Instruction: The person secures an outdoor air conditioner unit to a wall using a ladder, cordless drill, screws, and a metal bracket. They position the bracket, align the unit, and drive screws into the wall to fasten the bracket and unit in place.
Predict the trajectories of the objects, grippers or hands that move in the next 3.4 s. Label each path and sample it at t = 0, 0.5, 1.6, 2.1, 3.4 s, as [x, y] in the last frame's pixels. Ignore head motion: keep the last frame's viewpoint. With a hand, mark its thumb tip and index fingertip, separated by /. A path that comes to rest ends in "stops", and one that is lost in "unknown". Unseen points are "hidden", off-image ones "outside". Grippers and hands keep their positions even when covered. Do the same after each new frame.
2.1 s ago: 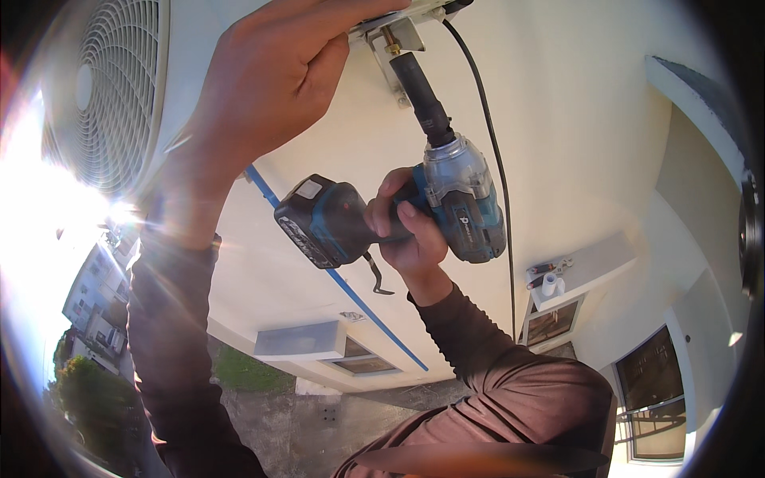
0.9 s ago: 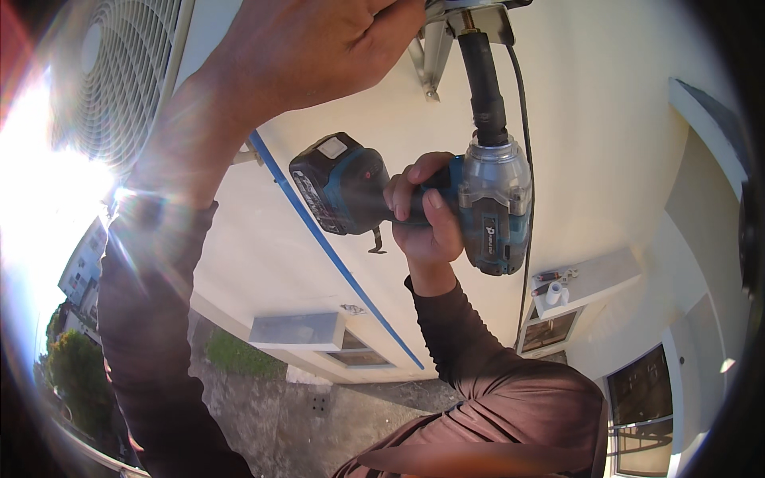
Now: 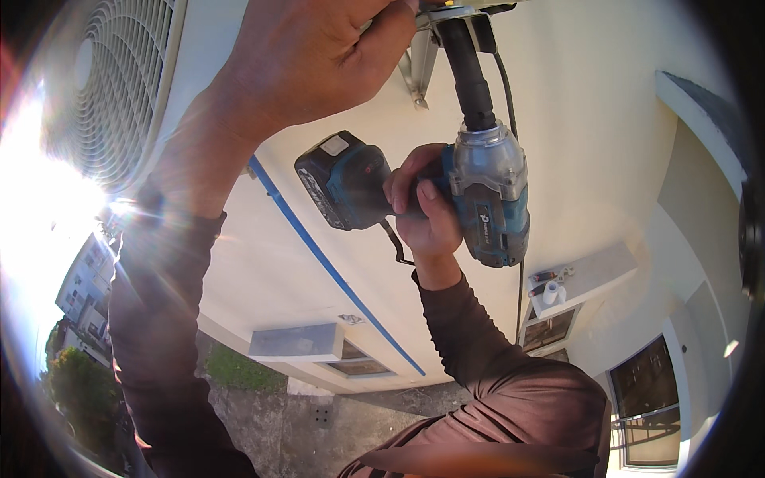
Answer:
blue and black cordless impact driver: [458, 195] [469, 190] [470, 190] [457, 270] [351, 401]
left hand: outside outside outside [439, 156]/[428, 124] [321, 378]/[329, 379]
right hand: [420, 188]/[414, 170] [423, 175]/[421, 170] [421, 176]/[417, 149] [468, 212]/[423, 214] [221, 161]/[220, 151]

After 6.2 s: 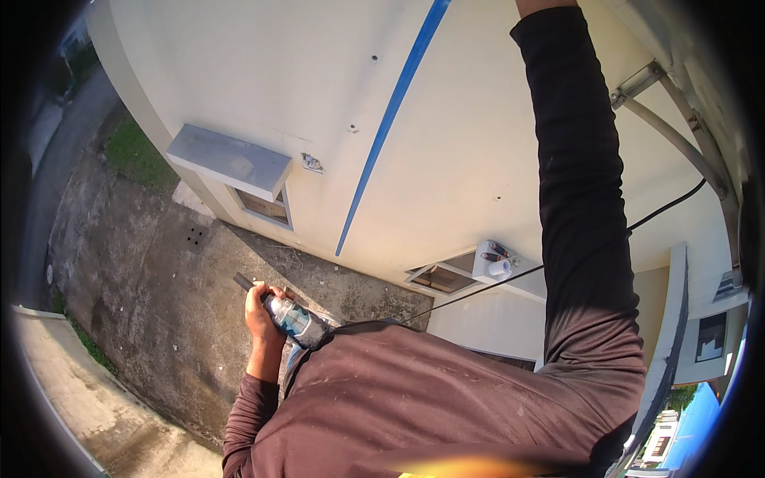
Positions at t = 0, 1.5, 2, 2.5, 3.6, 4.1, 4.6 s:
blue and black cordless impact driver: [294, 321] [253, 217] [242, 157] [239, 146] [250, 146] [261, 216] [312, 296]
left hand: [259, 283]/[265, 284] [216, 205]/[226, 199] [217, 143]/[220, 145] [233, 146]/[224, 142] [263, 146]/[243, 143] [271, 208]/[270, 215] [322, 287]/[318, 282]

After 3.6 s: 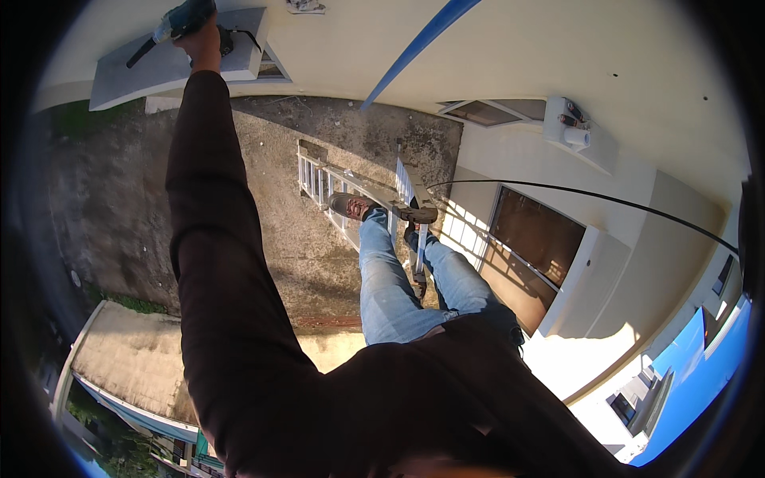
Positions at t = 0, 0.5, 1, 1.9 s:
blue and black cordless impact driver: [194, 22] [246, 113] [365, 213] [635, 240]
left hand: [214, 11]/[181, 25] [259, 94]/[261, 104] [378, 199]/[367, 189] [617, 287]/[638, 235]

